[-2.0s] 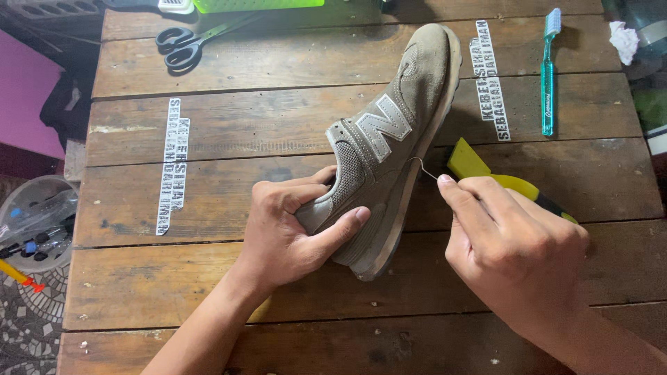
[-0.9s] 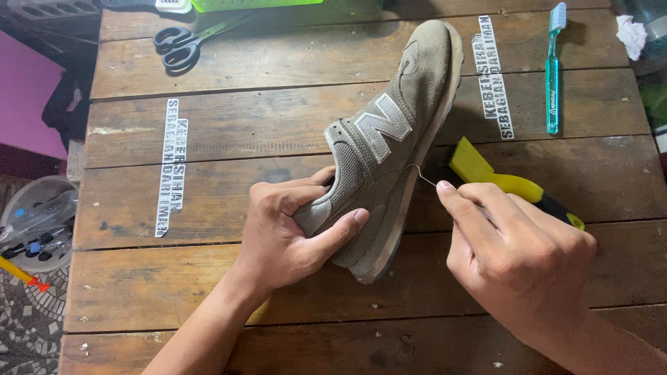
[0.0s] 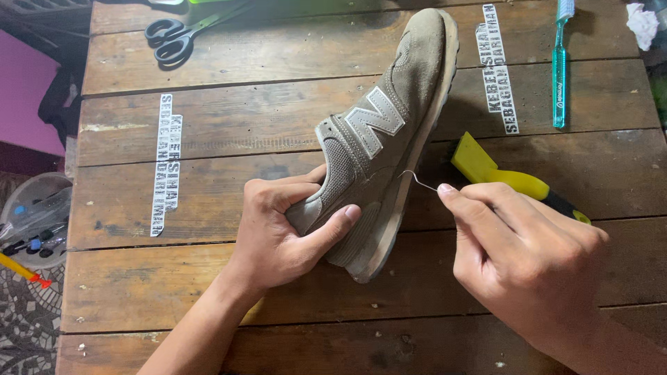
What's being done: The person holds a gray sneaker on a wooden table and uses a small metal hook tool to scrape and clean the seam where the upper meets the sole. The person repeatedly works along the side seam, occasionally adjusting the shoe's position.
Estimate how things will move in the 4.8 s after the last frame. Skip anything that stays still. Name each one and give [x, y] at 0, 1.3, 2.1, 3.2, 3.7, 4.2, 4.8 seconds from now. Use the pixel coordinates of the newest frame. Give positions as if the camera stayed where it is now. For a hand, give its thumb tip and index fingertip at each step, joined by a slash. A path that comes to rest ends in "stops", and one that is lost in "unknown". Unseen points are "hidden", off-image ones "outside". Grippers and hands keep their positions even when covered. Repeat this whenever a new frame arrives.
small metal hook tool: [435, 190] [430, 190] [426, 191] [422, 191] [426, 192] [427, 187] [417, 193]
right hand: [474, 196]/[443, 194] [465, 193]/[439, 197] [447, 197]/[436, 199] [470, 200]/[431, 195] [454, 192]/[438, 201] [459, 190]/[437, 194] [454, 217]/[431, 202]

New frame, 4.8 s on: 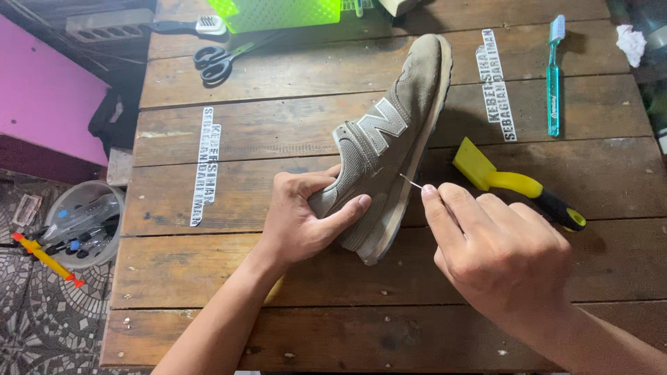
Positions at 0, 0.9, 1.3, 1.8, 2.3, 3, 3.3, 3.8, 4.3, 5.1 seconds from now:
small metal hook tool: [420, 186] [422, 194] [419, 193] [434, 168] [421, 184] [425, 198] [432, 183] [442, 193] [428, 189] [438, 188]
right hand: [452, 208]/[432, 195] [458, 212]/[432, 198] [467, 199]/[426, 198] [477, 175]/[445, 173] [432, 191]/[435, 200] [469, 215]/[434, 202] [469, 185]/[440, 188] [425, 189]/[432, 182] [410, 187]/[421, 167] [421, 185]/[448, 146]

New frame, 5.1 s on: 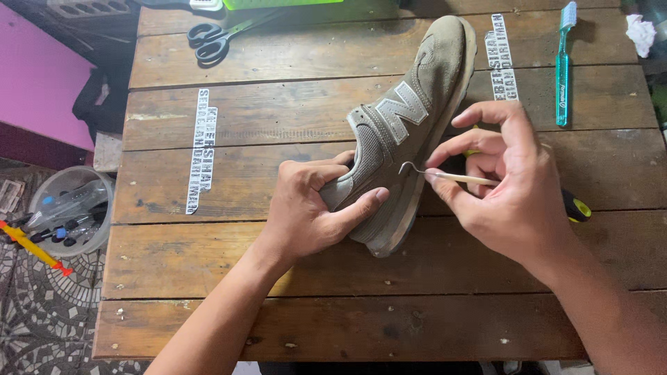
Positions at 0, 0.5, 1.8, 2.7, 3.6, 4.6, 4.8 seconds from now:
small metal hook tool: [450, 176] [462, 160] [454, 167] [446, 181] [446, 183] [456, 200] [452, 175]
right hand: [432, 173]/[463, 132] [473, 153]/[467, 161] [469, 166]/[467, 169] [460, 177]/[465, 187] [465, 181]/[465, 194] [480, 193]/[473, 208] [473, 172]/[473, 187]

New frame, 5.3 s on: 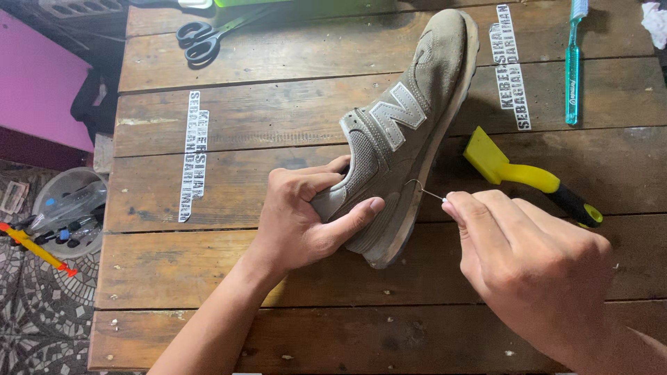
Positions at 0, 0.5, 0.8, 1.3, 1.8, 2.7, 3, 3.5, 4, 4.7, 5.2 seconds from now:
small metal hook tool: [443, 200] [446, 188] [444, 210] [450, 202] [455, 192] [459, 188] [458, 190] [457, 192] [458, 194] [460, 189] [455, 195]
right hand: [456, 197]/[460, 208] [464, 187]/[463, 199] [463, 208]/[466, 224] [470, 198]/[469, 214] [474, 190]/[472, 201] [477, 182]/[478, 200] [477, 187]/[474, 200] [475, 190]/[472, 199] [473, 190]/[473, 199] [474, 183]/[478, 194] [457, 186]/[469, 198]

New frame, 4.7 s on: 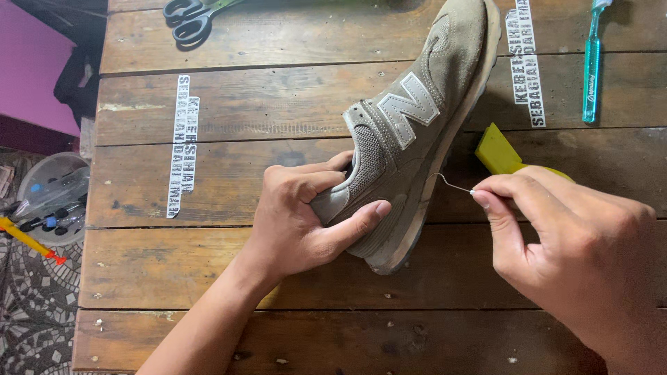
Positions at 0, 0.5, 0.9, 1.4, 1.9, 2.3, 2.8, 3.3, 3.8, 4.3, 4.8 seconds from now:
gray sneaker: [411, 140] [410, 139] [412, 139] [409, 138] [410, 137] [411, 140] [410, 141] [411, 146] [407, 148] [408, 148] [410, 172]
small metal hook tool: [471, 192] [465, 198] [466, 189] [463, 182] [466, 183] [467, 188] [463, 198] [455, 176] [456, 171] [454, 173] [459, 169]
left hand: [387, 206]/[317, 213] [388, 205]/[316, 214] [388, 206]/[324, 214] [385, 205]/[312, 212] [385, 204]/[315, 212] [386, 205]/[311, 212] [386, 205]/[314, 213] [387, 205]/[314, 214] [384, 204]/[316, 218] [384, 205]/[309, 216] [360, 209]/[335, 216]
right hand: [486, 185]/[490, 197] [469, 188]/[481, 202] [474, 182]/[482, 195] [470, 173]/[481, 190] [472, 175]/[483, 193] [466, 181]/[479, 197] [468, 189]/[477, 208] [475, 169]/[504, 206] [475, 169]/[516, 210] [500, 173]/[493, 219] [463, 165]/[477, 175]

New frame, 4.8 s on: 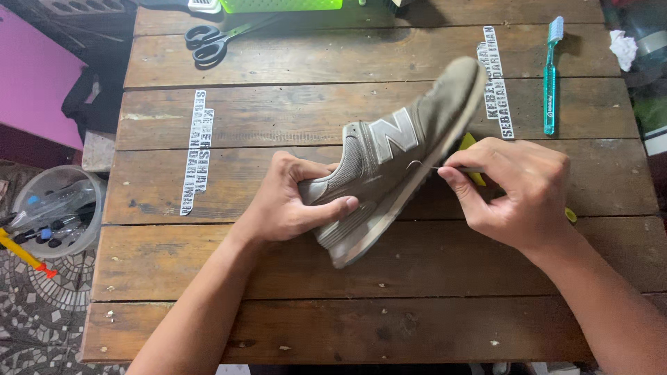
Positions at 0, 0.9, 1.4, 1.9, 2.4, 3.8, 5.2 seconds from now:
small metal hook tool: [440, 168] [422, 199] [421, 201] [421, 201] [418, 205] stops
left hand: [356, 201]/[335, 208] [363, 188]/[310, 205] [362, 189]/[306, 203] [362, 188]/[309, 205] stops
right hand: [443, 164]/[454, 172] [429, 192]/[434, 200] [430, 190]/[434, 201] [429, 193]/[434, 201] [428, 197]/[433, 204] [421, 198]/[428, 205] [426, 195]/[429, 204]

